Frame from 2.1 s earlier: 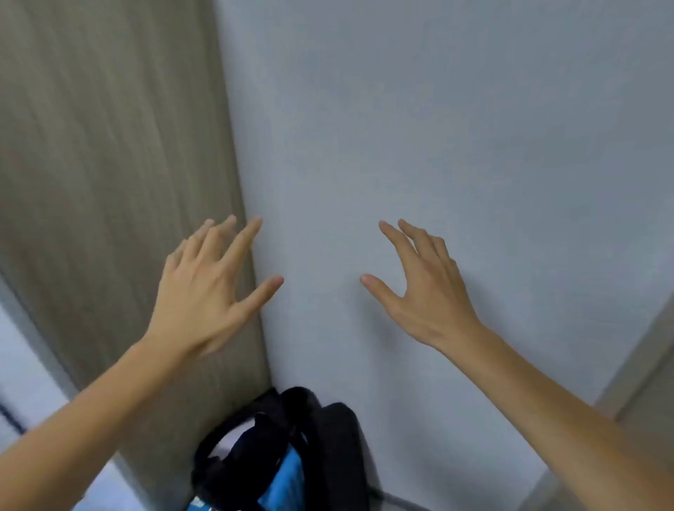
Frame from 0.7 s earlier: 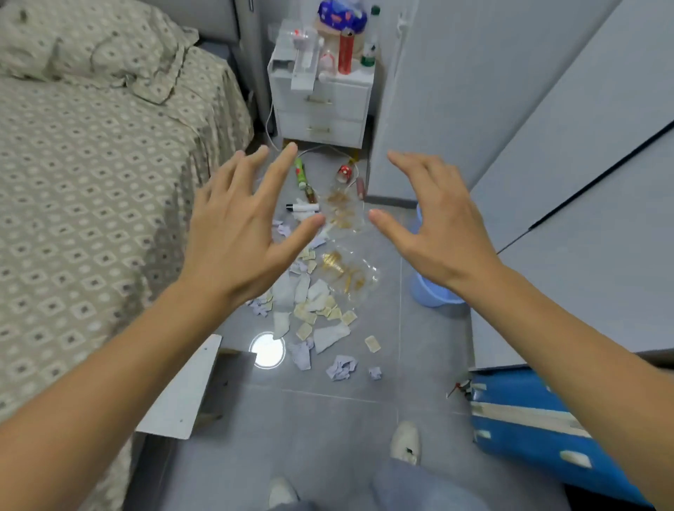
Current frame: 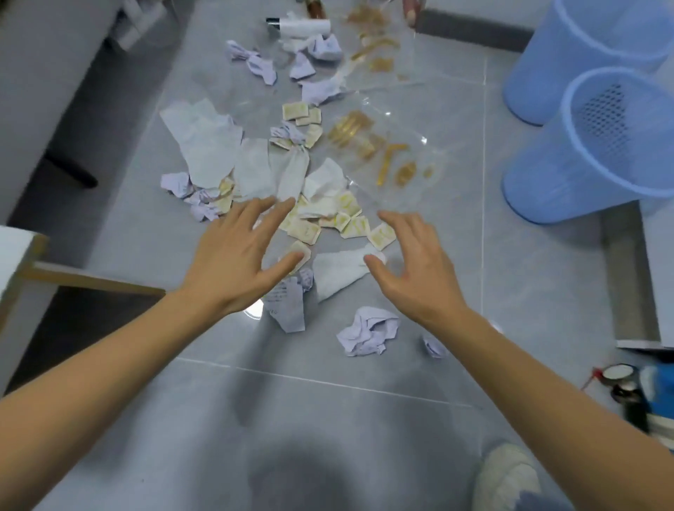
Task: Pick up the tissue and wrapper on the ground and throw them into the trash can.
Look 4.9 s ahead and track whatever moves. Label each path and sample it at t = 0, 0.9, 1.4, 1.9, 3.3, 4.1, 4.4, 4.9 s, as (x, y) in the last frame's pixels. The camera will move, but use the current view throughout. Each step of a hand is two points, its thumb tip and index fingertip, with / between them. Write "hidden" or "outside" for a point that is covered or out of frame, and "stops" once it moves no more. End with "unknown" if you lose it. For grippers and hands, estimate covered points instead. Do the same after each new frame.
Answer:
lavender paper scrap: (285, 306) (291, 308) (321, 271) outside hidden hidden hidden hidden
white folded tissue: (342, 270) (331, 280) (364, 249) outside hidden hidden hidden hidden
large crumpled lavender paper: (368, 331) (368, 331) (368, 331) (368, 331) (376, 332) (645, 108) hidden hidden
yellow and white sachet: (430, 286) (430, 286) (430, 286) (430, 286) (426, 289) outside hidden hidden
small lavender paper ball: (434, 346) (434, 346) (434, 346) (434, 346) (434, 346) (434, 346) (434, 346) (419, 332)
left hand: (300, 248)/(289, 201) (275, 306)/(286, 295) (295, 275)/(297, 273) (583, 93)/(596, 89) (374, 335)/(389, 317) (636, 115)/(661, 94) (647, 137)/(659, 84) (381, 243)/(373, 227)
right hand: (371, 254)/(381, 214) (361, 279)/(349, 276) (389, 250)/(378, 247) outside (432, 295)/(427, 286) (670, 123)/(673, 113) outside (421, 332)/(432, 303)

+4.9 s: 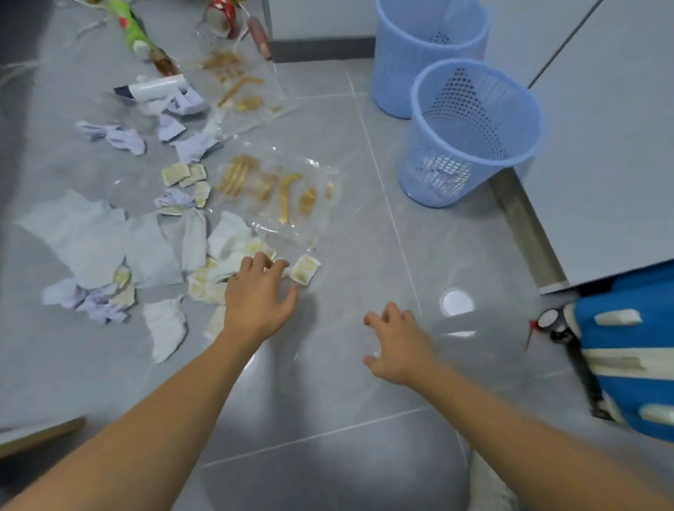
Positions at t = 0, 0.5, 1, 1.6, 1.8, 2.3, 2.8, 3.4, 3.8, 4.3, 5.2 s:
small lavender paper ball: (367, 350) (350, 345) (427, 160) hidden hidden hidden hidden hidden hidden hidden hidden
yellow and white sachet: (216, 322) (216, 322) (216, 322) (216, 322) (216, 322) (216, 322) (253, 292) hidden hidden hidden hidden
yellow and white sachet: (305, 270) (305, 270) (305, 270) (305, 270) (305, 270) (305, 270) (306, 273) (469, 128) hidden hidden hidden
yellow and white sachet: (214, 293) (214, 293) (214, 293) (214, 293) (214, 293) (214, 293) (214, 293) (214, 293) (214, 293) (225, 294) (338, 157)
yellow and white sachet: (268, 273) (268, 273) (268, 273) (268, 273) (268, 273) (268, 273) (268, 273) (264, 274) (262, 275) (259, 276) (367, 129)
left hand: (294, 287)/(284, 271) (237, 353)/(243, 340) (377, 192)/(391, 175) (402, 142)/(398, 121) (299, 205)/(294, 190) (242, 341)/(225, 326) (251, 301)/(253, 297) (453, 106)/(447, 85) (294, 216)/(289, 201) (229, 313)/(219, 304) (335, 166)/(330, 167)
right hand: (364, 356)/(366, 323) (351, 347)/(346, 339) (416, 164)/(421, 149) (446, 134)/(443, 115) (335, 212)/(329, 195) (296, 299)/(290, 280) (314, 279)/(309, 274) (484, 118)/(480, 102) (311, 200)/(303, 186) (268, 284)/(262, 267) (373, 142)/(374, 136)

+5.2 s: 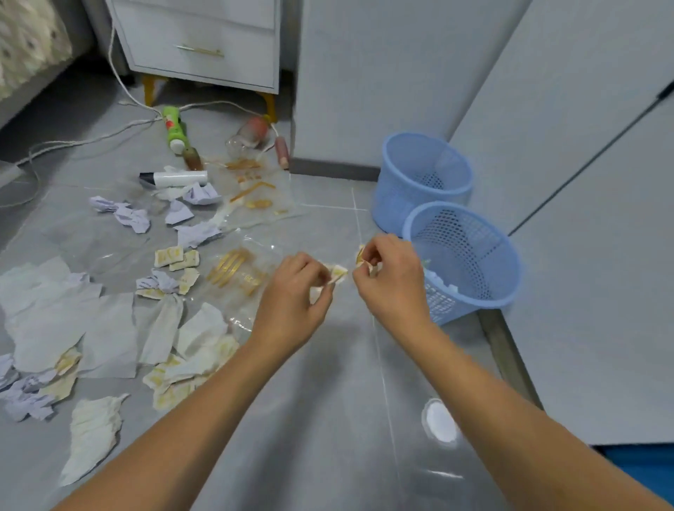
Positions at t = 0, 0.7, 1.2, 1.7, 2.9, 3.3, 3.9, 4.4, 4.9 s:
small white tissue: (191, 366) (191, 366) (191, 366) (191, 366) (300, 221) (478, 192) hidden hidden hidden
yellow and white sachet: (225, 349) (225, 349) (225, 349) (225, 349) (336, 230) (499, 201) hidden hidden hidden
white crumpled tissue: (201, 329) (201, 329) (201, 329) (201, 329) (201, 329) (201, 329) (201, 329) (201, 329) (209, 340)
yellow and white sachet: (160, 376) (160, 376) (160, 376) (160, 376) (160, 376) (160, 376) (160, 376) (160, 376) (175, 368)
left hand: (328, 286)/(322, 287) (412, 245)/(405, 236) (76, 242)/(72, 234) (87, 342)/(91, 338) (297, 218)/(297, 216) (492, 189)/(475, 186) (244, 296)/(232, 291) (170, 381)/(160, 369) (177, 369)/(161, 375)
right hand: (368, 269)/(369, 265) (442, 264)/(438, 256) (219, 239)/(214, 221) (208, 326)/(205, 315) (332, 238)/(326, 220) (493, 209)/(491, 195) (298, 277)/(287, 259) (213, 346)/(194, 324) (231, 342)/(226, 339)

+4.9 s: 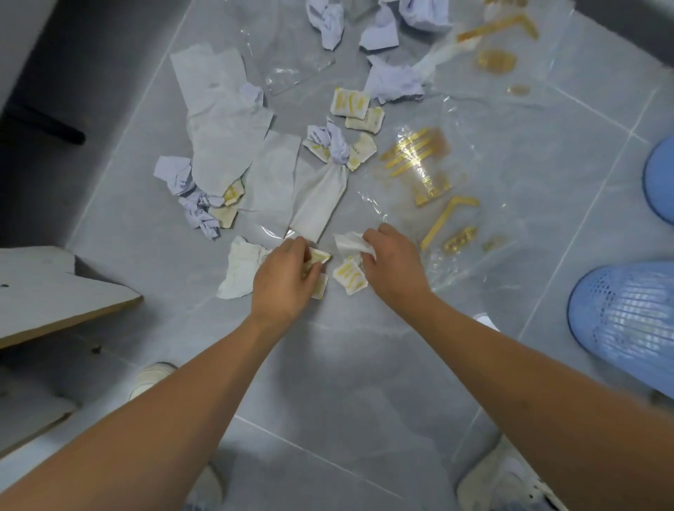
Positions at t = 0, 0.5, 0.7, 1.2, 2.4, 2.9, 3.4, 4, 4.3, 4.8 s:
white crumpled tissue: (355, 244) outside outside outside hidden outside hidden hidden hidden hidden
yellow and white sachet: (316, 257) (639, 251) outside hidden hidden hidden hidden hidden hidden hidden
white wrinkled tissue: (241, 268) (241, 268) (241, 268) (241, 268) (261, 272) (502, 276) outside hidden hidden hidden
yellow and white sachet: (351, 275) (351, 275) (351, 275) (351, 275) (345, 281) (582, 316) hidden hidden hidden hidden
yellow and white sachet: (318, 286) (318, 286) (318, 286) (318, 286) (318, 286) (318, 286) (318, 286) (318, 286) (318, 286) (295, 284)
crumpled lavender paper: (200, 213) (200, 213) (200, 213) (200, 213) (200, 213) (200, 213) (200, 213) (200, 213) (200, 213) (217, 221)
left hand: (318, 263)/(304, 264) (610, 263)/(612, 266) outside outside (254, 285)/(254, 270) (496, 300)/(515, 280) outside (323, 283)/(326, 260) (190, 260)/(187, 230) (213, 238)/(213, 223)
right hand: (375, 258)/(372, 255) outside outside outside (356, 291)/(347, 283) (585, 333)/(584, 305) outside (395, 295)/(398, 256) (282, 296)/(283, 265) (303, 292)/(298, 289)

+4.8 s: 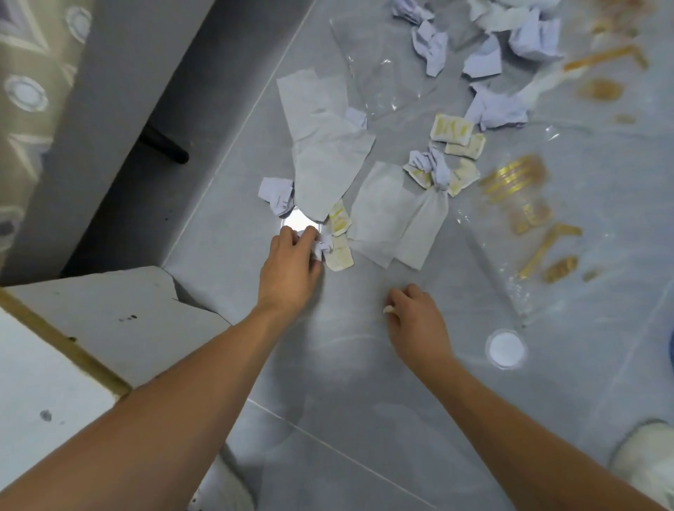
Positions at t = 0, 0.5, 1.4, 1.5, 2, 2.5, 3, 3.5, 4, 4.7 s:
yellow and white sachet: (390, 309) (489, 328) outside hidden hidden hidden hidden hidden hidden hidden
crumpled lavender paper: (319, 243) (401, 285) hidden hidden hidden hidden hidden hidden hidden hidden
lavender paper wad: (277, 194) (277, 194) (277, 194) (277, 194) (277, 194) (281, 190) (336, 223) outside hidden hidden
yellow and white sachet: (339, 254) (339, 254) (339, 254) (339, 254) (339, 254) (332, 261) (384, 270) outside hidden hidden
left hand: (313, 260)/(314, 244) (398, 298)/(395, 283) outside outside (382, 262)/(369, 235) (297, 218)/(293, 177) (334, 226)/(342, 220) outside outside (382, 190)/(380, 156)
right hand: (398, 317)/(395, 314) (493, 337)/(493, 333) outside outside (454, 268)/(454, 242) (348, 283)/(335, 257) (394, 282)/(387, 269) outside outside (512, 239)/(529, 203)

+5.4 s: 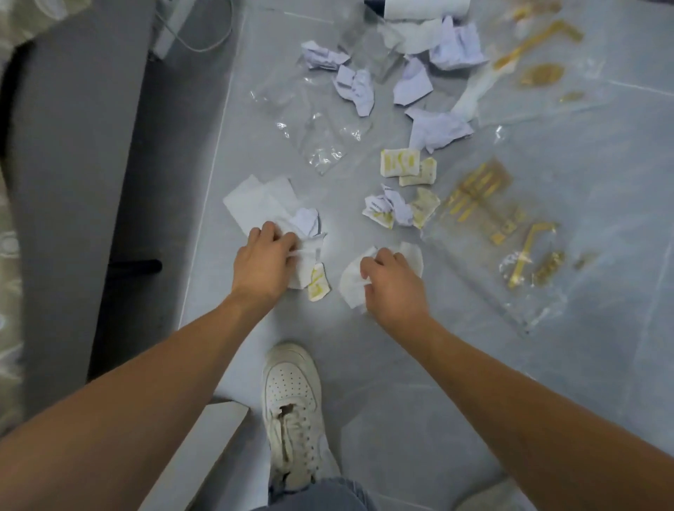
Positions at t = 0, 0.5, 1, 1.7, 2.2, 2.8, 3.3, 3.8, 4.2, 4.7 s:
large white tissue sheet: (276, 223) (313, 231) outside outside outside outside outside outside outside outside
flat white tissue: (371, 274) (405, 276) outside outside outside outside outside outside hidden hidden
yellow and white sachet: (318, 282) (318, 282) (318, 282) (318, 282) (318, 282) (318, 282) (339, 278) (443, 243) outside hidden
crumpled printed paper with sachets: (392, 206) (392, 206) (392, 206) (392, 206) (392, 206) (392, 206) (371, 223) (495, 213) outside outside
left hand: (286, 257)/(288, 246) (299, 263)/(304, 263) outside outside outside (329, 302)/(320, 269) (336, 283)/(342, 263) (455, 249)/(459, 238) outside outside
right hand: (375, 287)/(369, 270) (428, 298)/(419, 281) outside outside outside (408, 278)/(403, 248) (383, 235)/(377, 219) (520, 232)/(510, 207) outside outside

